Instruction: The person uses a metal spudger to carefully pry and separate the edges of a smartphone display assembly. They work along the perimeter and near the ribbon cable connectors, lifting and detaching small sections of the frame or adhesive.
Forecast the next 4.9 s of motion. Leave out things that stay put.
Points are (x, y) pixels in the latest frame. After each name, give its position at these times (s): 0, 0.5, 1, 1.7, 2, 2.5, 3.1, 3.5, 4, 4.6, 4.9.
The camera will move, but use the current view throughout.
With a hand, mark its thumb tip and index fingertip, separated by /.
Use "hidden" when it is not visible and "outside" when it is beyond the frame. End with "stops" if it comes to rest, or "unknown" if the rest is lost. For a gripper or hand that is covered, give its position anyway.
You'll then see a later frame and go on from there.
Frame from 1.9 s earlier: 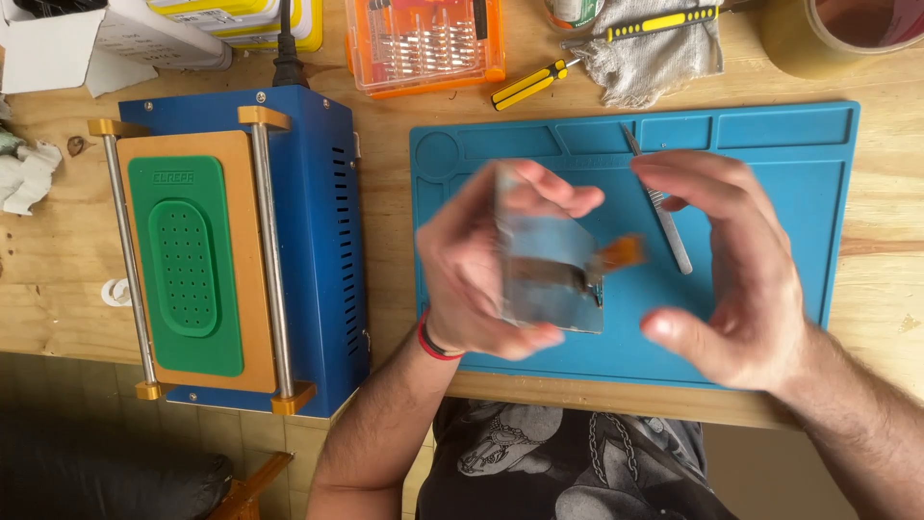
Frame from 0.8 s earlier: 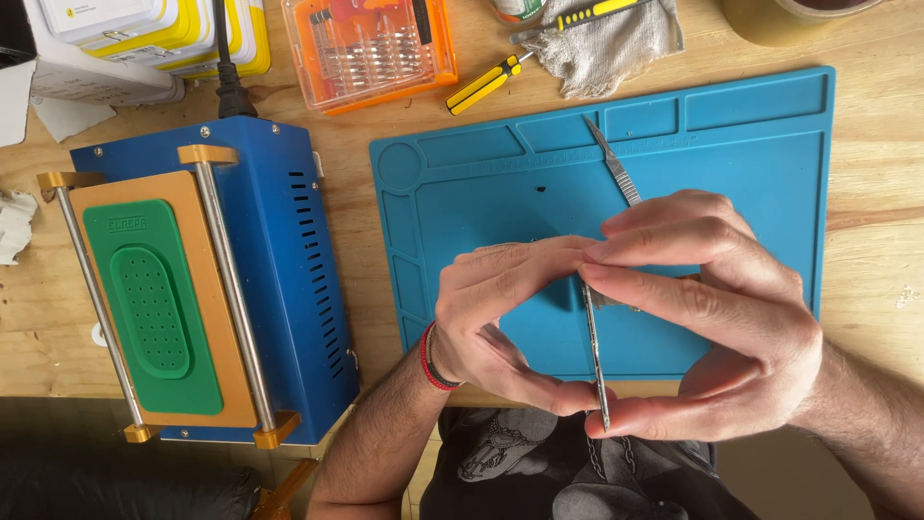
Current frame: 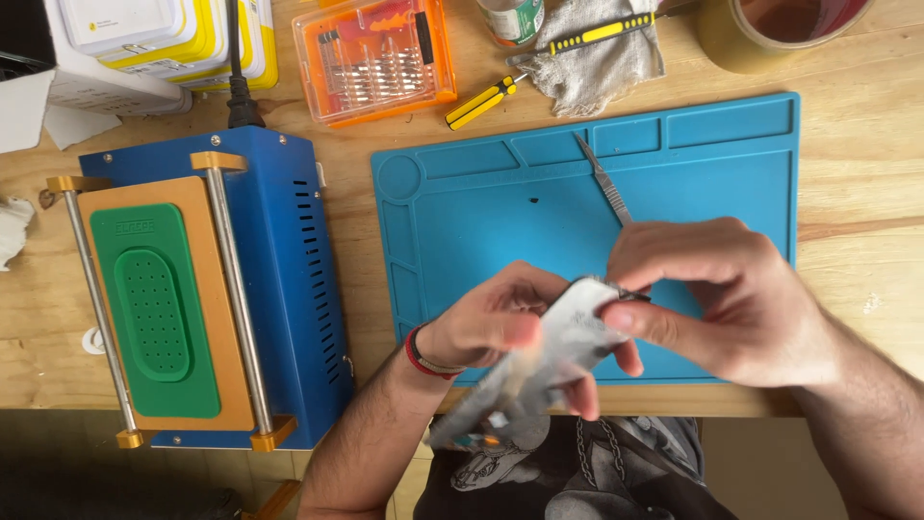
smartphone display assembly with ribbon cable: (531, 364) (526, 136) (436, 197) (448, 200) (462, 200) (454, 191) (440, 189) (453, 190) stops
metal scalpel-style spudger: (614, 199) (614, 199) (609, 192) (774, 190) (773, 138) (696, 156) (682, 159) (687, 161) (686, 166) stops
left hand: (537, 334)/(622, 342) (529, 240)/(517, 255) (519, 221)/(508, 225) (526, 246)/(518, 252) (549, 235)/(544, 249) (541, 231)/(533, 229) (513, 196)/(511, 196) (528, 196)/(515, 191) stops
right hand: (610, 323)/(607, 323) (558, 272)/(552, 245) (588, 211)/(620, 185) (713, 172)/(700, 129) (749, 114)/(708, 169) (658, 167)/(623, 179) (608, 177)/(621, 173) (609, 174)/(613, 182) (598, 182)/(624, 179) (595, 185)/(632, 180) (606, 172)/(626, 176)

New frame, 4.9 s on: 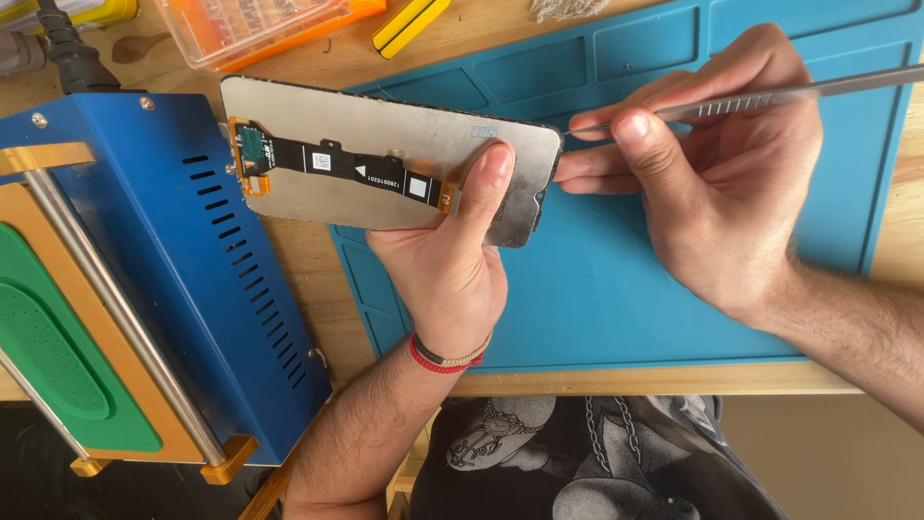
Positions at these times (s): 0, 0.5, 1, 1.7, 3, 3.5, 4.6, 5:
metal scalpel-style spudger: (758, 100) (744, 98) (740, 92) (723, 101) (722, 110) (722, 116) (722, 109) (719, 116)
right hand: (618, 112)/(650, 109) (609, 118)/(665, 104) (612, 117)/(656, 100) (598, 131)/(658, 108) (596, 133)/(631, 129) (587, 130)/(584, 155) (602, 122)/(619, 133) (586, 129)/(580, 156)

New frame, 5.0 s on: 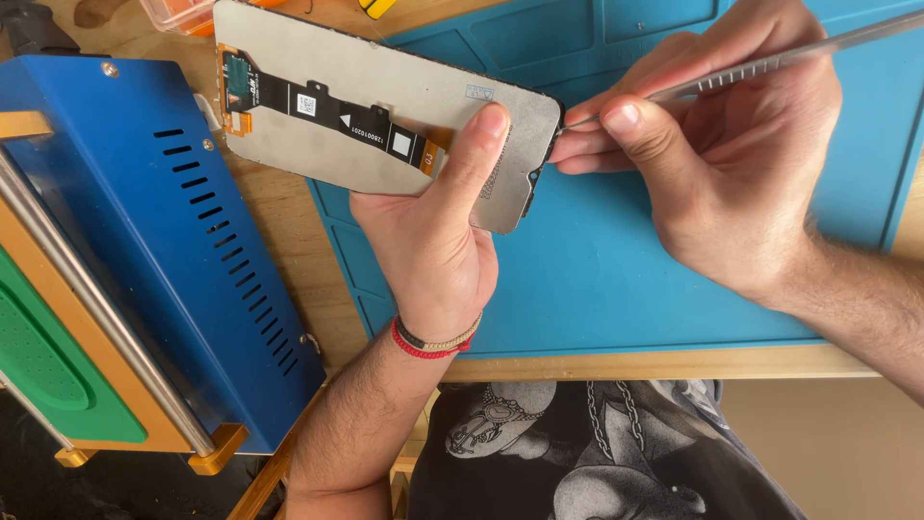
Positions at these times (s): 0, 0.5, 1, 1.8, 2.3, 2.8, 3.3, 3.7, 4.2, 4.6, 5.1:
smartphone display assembly with ribbon cable: (384, 114) (382, 114) (376, 125) (379, 175) (381, 175) (400, 196) (366, 262) (359, 280) (386, 230) (432, 151) (422, 147)
metal scalpel-style spudger: (751, 69) (748, 63) outside (578, 56) (583, 51) stops
left hand: (497, 117)/(480, 113) (497, 120)/(478, 111) (471, 139)/(410, 84) (499, 237)/(454, 197) (507, 238)/(484, 235) (561, 271)/(530, 236) (553, 326)/(509, 273) (419, 319)/(509, 295) (514, 276)/(509, 238) (521, 208)/(522, 206) (525, 185)/(519, 203)
right hand: (596, 91)/(587, 124) (598, 83)/(593, 125) (631, 40)/(661, 73) (629, 167)/(637, 111) (633, 187)/(647, 109) unknown

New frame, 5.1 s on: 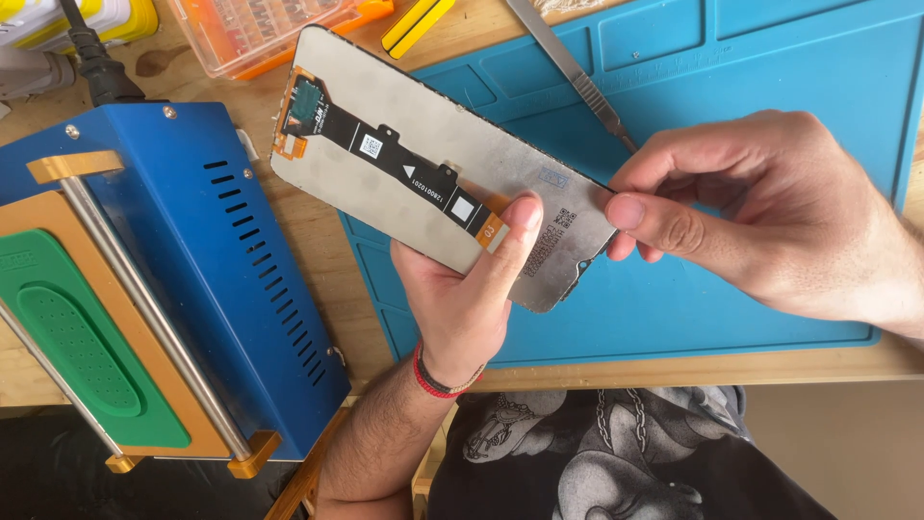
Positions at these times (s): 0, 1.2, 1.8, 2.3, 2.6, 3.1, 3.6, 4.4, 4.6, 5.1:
smartphone display assembly with ribbon cable: (440, 170) (614, 276) (531, 241) (526, 254) (529, 241) stops
metal scalpel-style spudger: (582, 82) (582, 82) (606, 113) (730, 27) (771, 5) (763, 32) (755, 46) (750, 59) (745, 73) (740, 69)
left hand: (533, 201)/(529, 217) (670, 318)/(615, 130) (562, 223)/(517, 193) (558, 204)/(505, 145) (554, 187)/(506, 147) (556, 184)/(508, 149) (556, 180)/(511, 153) (556, 178)/(512, 155) (550, 175)/(501, 151) (549, 170)/(505, 151)
right hand: (615, 218)/(613, 240) (669, 145)/(633, 138) (650, 106)/(646, 121) (683, 68)/(691, 68) (653, 94)/(679, 64) (608, 126)/(662, 98) (605, 121)/(665, 94) (602, 127)/(668, 94) (591, 152)/(648, 118) (592, 135)/(650, 108)

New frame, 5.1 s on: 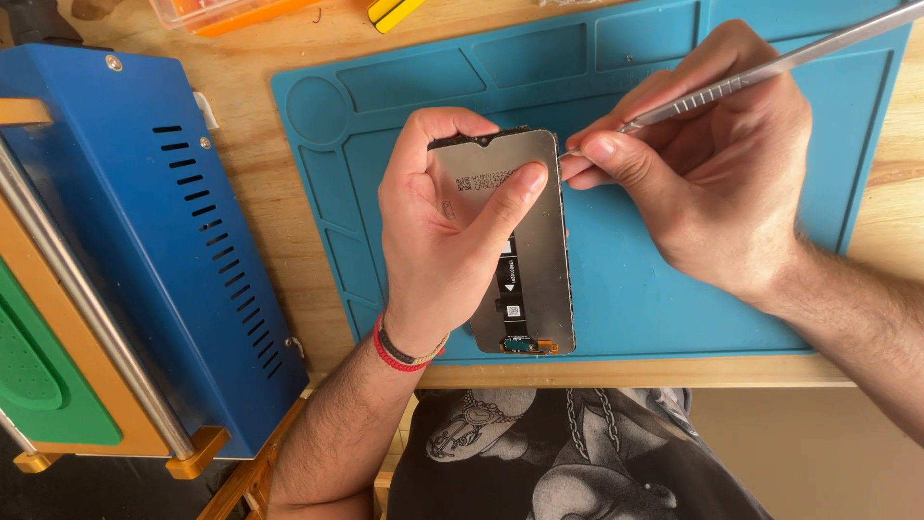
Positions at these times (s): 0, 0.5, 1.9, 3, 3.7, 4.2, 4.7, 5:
metal scalpel-style spudger: (736, 82) (759, 77) (747, 94) (749, 97) (750, 93) (733, 107) (741, 113) (741, 110)
right hand: (585, 135)/(642, 113) (581, 144)/(636, 120) (576, 179)/(635, 142) (580, 182)/(632, 154) (584, 172)/(633, 145) (577, 193)/(630, 160) (576, 197)/(630, 167) (584, 194)/(636, 161)

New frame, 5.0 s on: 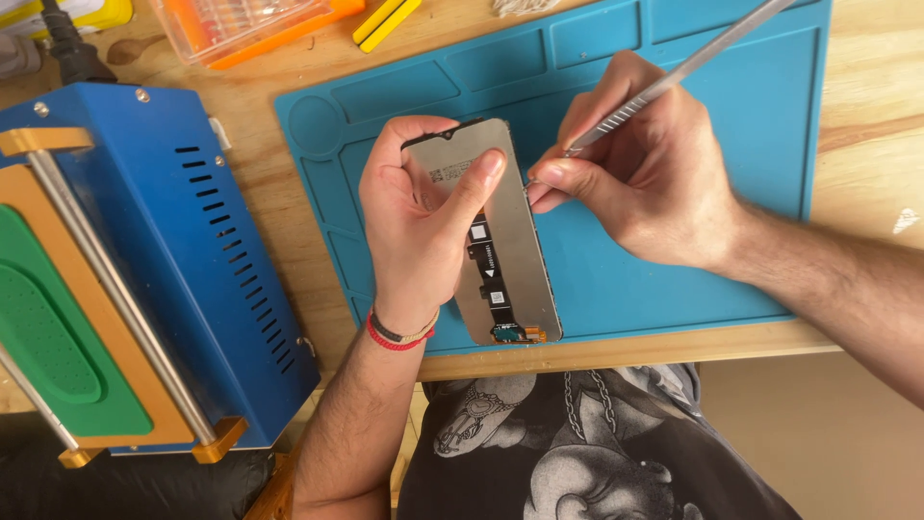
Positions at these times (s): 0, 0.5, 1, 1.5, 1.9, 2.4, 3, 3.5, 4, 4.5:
metal scalpel-style spudger: (661, 87) (659, 85) (654, 88) (650, 87) (659, 93) (643, 96) stops
right hand: (541, 174)/(583, 141) (540, 169)/(584, 134) (541, 170)/(579, 134) (539, 166)/(575, 134) (539, 169)/(575, 137) (538, 185)/(574, 144) (542, 184)/(579, 147) (543, 192)/(574, 158) (542, 177)/(578, 140) (539, 180)/(576, 146)

